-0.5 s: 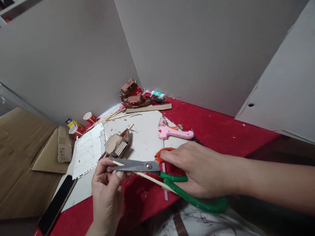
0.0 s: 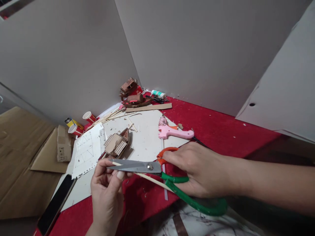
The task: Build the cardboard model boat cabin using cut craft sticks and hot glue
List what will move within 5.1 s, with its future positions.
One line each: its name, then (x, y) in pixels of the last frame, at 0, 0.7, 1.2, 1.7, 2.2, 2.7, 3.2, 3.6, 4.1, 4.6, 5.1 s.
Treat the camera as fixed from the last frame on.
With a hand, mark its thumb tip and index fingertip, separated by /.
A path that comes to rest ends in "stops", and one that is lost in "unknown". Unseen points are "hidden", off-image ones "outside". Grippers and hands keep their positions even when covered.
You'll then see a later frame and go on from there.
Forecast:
scissors with green and orange handles: (163, 170) (161, 169) (161, 169) (168, 166) (179, 172) (178, 172) (178, 172) (179, 174) (179, 174) (179, 176) (176, 173)
thin wooden craft stick: (144, 176) (142, 177) (142, 177) (141, 178) (135, 173) (138, 173) (138, 173) (139, 175) (137, 174) (138, 175) (138, 173)
left hand: (124, 170)/(115, 165) (124, 172)/(117, 168) (125, 169)/(119, 166) (117, 169)/(112, 166) (109, 163)/(107, 161) (113, 167)/(111, 165) (112, 169)/(108, 167) (113, 170)/(108, 168) (113, 169)/(109, 167) (113, 169)/(109, 168) (114, 166)/(111, 166)
right hand: (166, 180)/(170, 170) (164, 179)/(165, 166) (165, 180)/(169, 171) (166, 176)/(179, 172) (178, 189)/(190, 179) (179, 180)/(187, 172) (181, 180)/(188, 172) (181, 181)/(192, 176) (182, 183)/(191, 177) (179, 185)/(190, 179) (178, 182)/(189, 176)

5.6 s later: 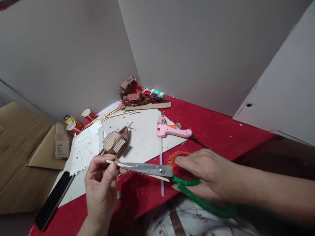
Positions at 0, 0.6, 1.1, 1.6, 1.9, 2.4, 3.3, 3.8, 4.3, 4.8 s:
scissors with green and orange handles: (174, 174) (172, 170) (171, 168) (171, 170) (170, 169) (170, 171) (173, 171) (170, 169) stops
thin wooden craft stick: (138, 170) (137, 166) (139, 167) (138, 165) (138, 165) (141, 167) (144, 170) (149, 173) (149, 171) (149, 171)
left hand: (115, 163)/(111, 162) (127, 163)/(123, 161) (129, 163)/(124, 167) (131, 163)/(126, 166) (131, 163)/(127, 166) (133, 165)/(129, 168) (129, 164)/(126, 166) (137, 166)/(133, 167) (136, 164)/(133, 164) (136, 165)/(133, 164)
right hand: (175, 179)/(186, 179) (175, 174)/(184, 174) (173, 175)/(182, 172) (175, 176)/(181, 175) (174, 175)/(180, 172) (172, 177)/(178, 174) (172, 184)/(184, 178) (175, 176)/(179, 172) (171, 174)/(178, 171) (173, 174)/(179, 171)

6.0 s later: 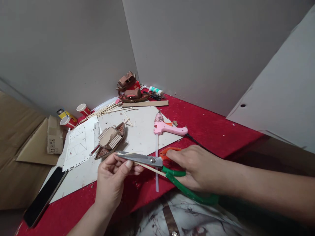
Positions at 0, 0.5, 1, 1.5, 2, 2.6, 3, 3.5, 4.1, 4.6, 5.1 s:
scissors with green and orange handles: (164, 165) (163, 164) (162, 164) (166, 153) (161, 152) (135, 110) (124, 119) (124, 117) (143, 171) (155, 151) (165, 134)
thin wooden craft stick: (145, 166) (147, 169) (146, 168) (142, 176) (141, 173) (144, 198) (145, 200) (143, 201) (93, 161) (108, 162) (116, 164)
left hand: (133, 161)/(132, 162) (135, 164)/(134, 162) (139, 167)/(137, 171) (127, 162)/(126, 163) (128, 155)/(127, 161) (143, 167)/(145, 174) (149, 180)/(150, 185) (144, 178)/(145, 183) (78, 152)/(79, 148) (101, 156)/(100, 152) (124, 162)/(122, 160)
right hand: (169, 170)/(174, 168) (164, 170)/(170, 164) (164, 171)/(171, 167) (163, 164)/(177, 162) (160, 170)/(170, 167) (130, 128)/(137, 123) (122, 130)/(125, 128) (123, 129)/(127, 125) (127, 202)/(140, 182) (127, 180)/(141, 166) (141, 153)/(150, 150)

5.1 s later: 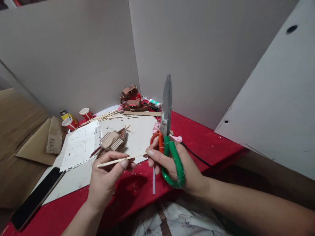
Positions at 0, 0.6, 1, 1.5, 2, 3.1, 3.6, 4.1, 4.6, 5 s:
scissors with green and orange handles: (165, 136) (160, 136) (147, 141) (163, 159) (167, 169) (173, 167) (173, 167) (173, 167) (173, 165) (167, 167)
thin wooden craft stick: (122, 160) (136, 176) (133, 187) (132, 163) (135, 164) (133, 161) (134, 159) (134, 159) (138, 162) (138, 163)
left hand: (129, 159)/(127, 157) (140, 169)/(145, 166) (140, 169)/(144, 171) (125, 155)/(124, 156) (127, 159)/(122, 157) (125, 154)/(122, 157) (128, 155)/(125, 157) (127, 155)/(124, 156) (129, 158)/(127, 152) (133, 160)/(125, 155)
right hand: (145, 150)/(152, 150) (145, 152)/(152, 147) (139, 161)/(144, 152) (154, 173)/(165, 166) (164, 180)/(172, 173) (170, 177)/(181, 171) (170, 176)/(181, 168) (171, 173)/(185, 171) (168, 178)/(177, 167) (164, 181)/(171, 167)

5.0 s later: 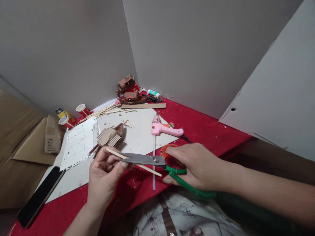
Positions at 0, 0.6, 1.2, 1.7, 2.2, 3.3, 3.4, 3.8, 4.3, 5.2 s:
scissors with green and orange handles: (166, 163) (166, 162) (162, 155) (161, 157) (185, 165) (174, 161) stops
thin wooden craft stick: (134, 163) (138, 162) (133, 160) (126, 163) (114, 160) (110, 157) (111, 157) (112, 156) (114, 155) (115, 153)
left hand: (128, 161)/(119, 155) (130, 160)/(128, 159) (126, 153)/(123, 156) (128, 162)/(127, 160) (114, 158)/(109, 155) (115, 156)/(112, 156) (114, 157)/(111, 157) (117, 156)/(113, 156) (117, 153)/(114, 154) (118, 152)/(114, 151)
right hand: (163, 178)/(170, 163) (161, 171)/(171, 161) (152, 183)/(156, 168) (148, 180)/(153, 170) (181, 182)/(189, 163) (171, 174)/(180, 158) (172, 174)/(180, 157) (172, 174)/(181, 159) (171, 172)/(181, 158) (170, 170)/(180, 158)

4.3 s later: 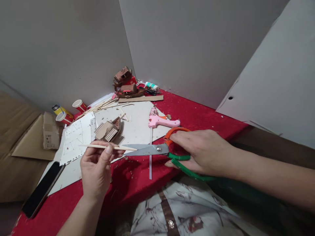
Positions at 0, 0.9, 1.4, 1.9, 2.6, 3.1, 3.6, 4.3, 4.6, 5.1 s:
thin wooden craft stick: (109, 147) (110, 146) (108, 148) (107, 148) (107, 147) (109, 148) (112, 148) (114, 149) (117, 150) (128, 155)
left hand: (112, 146)/(109, 146) (113, 144)/(109, 144) (113, 146)/(109, 146) (113, 147)/(110, 148) (113, 146)/(110, 148) (114, 146)/(110, 146) (118, 145)/(114, 147) (103, 138)/(105, 142) (105, 140)/(107, 144) (113, 141)/(116, 145)
right hand: (166, 162)/(177, 148) (165, 160)/(175, 148) (164, 159)/(176, 150) (163, 159)/(176, 149) (163, 158)/(175, 149) (165, 161)/(179, 153) (163, 159)/(177, 151) (167, 160)/(179, 154) (168, 162)/(180, 153) (172, 161)/(185, 154)

